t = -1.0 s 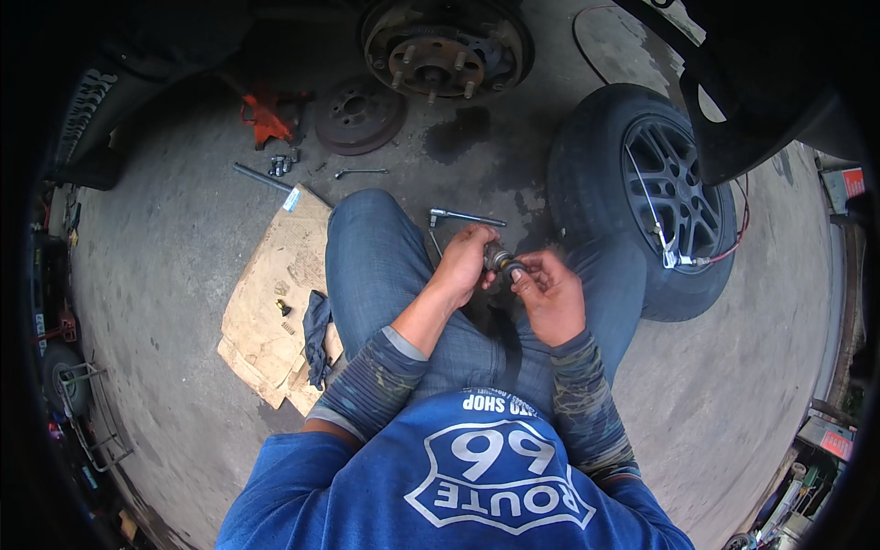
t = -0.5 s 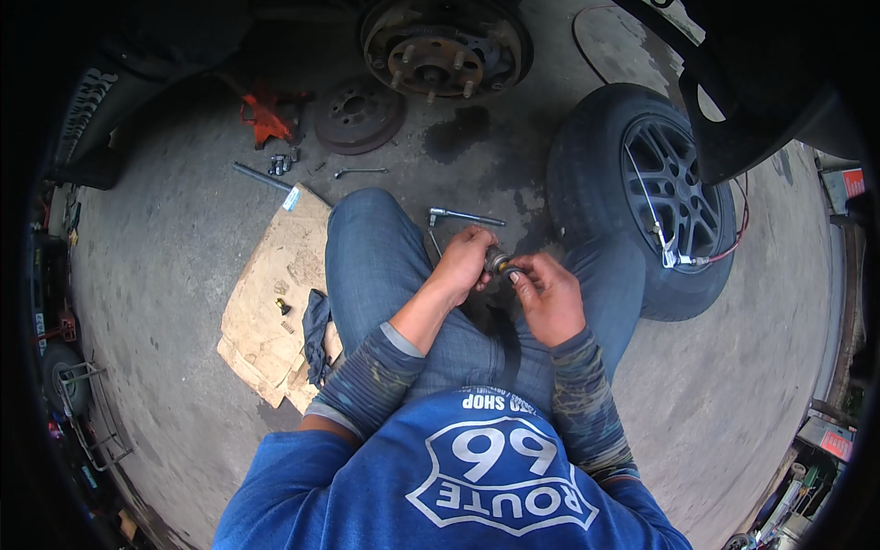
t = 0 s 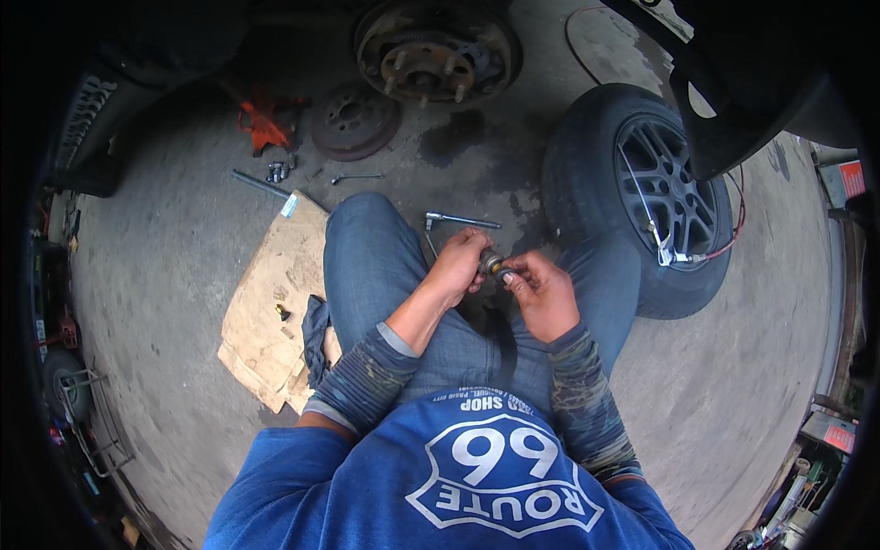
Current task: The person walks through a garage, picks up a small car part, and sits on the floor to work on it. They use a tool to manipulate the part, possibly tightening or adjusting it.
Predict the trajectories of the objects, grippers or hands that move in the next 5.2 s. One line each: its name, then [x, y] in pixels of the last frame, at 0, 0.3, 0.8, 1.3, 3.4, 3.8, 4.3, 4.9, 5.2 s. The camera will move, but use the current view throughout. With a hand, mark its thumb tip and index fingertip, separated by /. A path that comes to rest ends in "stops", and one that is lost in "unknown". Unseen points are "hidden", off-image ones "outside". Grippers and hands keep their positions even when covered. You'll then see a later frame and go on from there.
left hand: [486, 236]/[492, 242] [486, 232]/[490, 239] [484, 228]/[483, 224] [481, 230]/[479, 225] [485, 230]/[496, 239] [488, 229]/[494, 241] [500, 232]/[506, 239] [491, 232]/[495, 240] [489, 226]/[496, 238]
right hand: [508, 277]/[510, 269] [510, 278]/[512, 272] [499, 274]/[516, 267] [495, 275]/[510, 270] [519, 265]/[532, 247] [519, 259]/[530, 248] [525, 260]/[531, 257] [518, 266]/[524, 258] [515, 266]/[523, 259]

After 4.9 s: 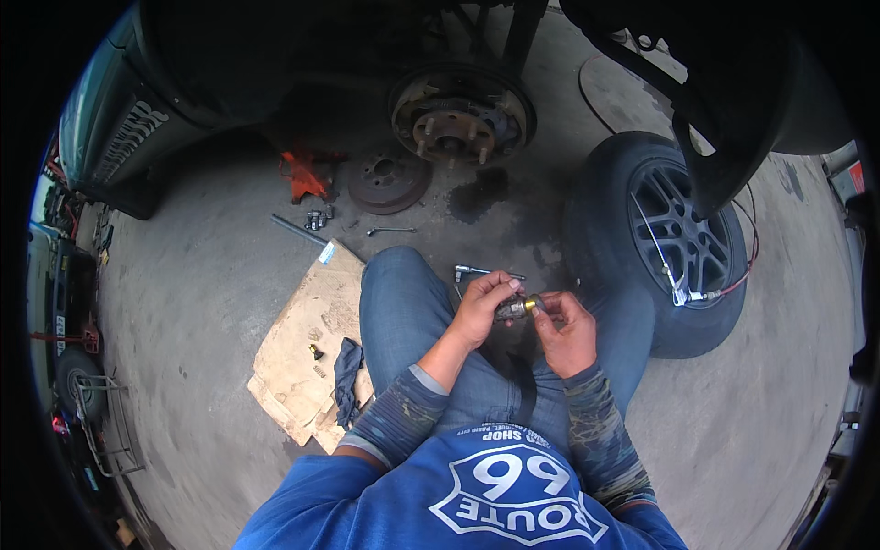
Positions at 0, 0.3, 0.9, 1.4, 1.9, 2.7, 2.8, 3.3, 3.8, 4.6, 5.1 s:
metal brake wheel cylinder with brass piston and rubber boot: [514, 308] [514, 308] [516, 312] [521, 306] [525, 302] [528, 300] [527, 301] [522, 310] [517, 313] [516, 300] [534, 329]
left hand: [513, 282]/[517, 290] [512, 276]/[518, 287] [520, 287]/[522, 309] [525, 282]/[528, 300] [517, 277]/[518, 287] [517, 283]/[519, 284] [518, 282]/[519, 285] [508, 288]/[514, 293] [504, 289]/[511, 293] [507, 277]/[517, 286] [535, 298]/[538, 313]
right hand: [538, 312]/[543, 305] [535, 312]/[542, 306] [536, 315]/[542, 306] [541, 308]/[546, 303] [550, 299]/[556, 302] [556, 293]/[555, 301] [553, 294]/[549, 295] [541, 310]/[535, 306] [535, 313]/[531, 309] [539, 303]/[536, 299] [546, 333]/[540, 316]

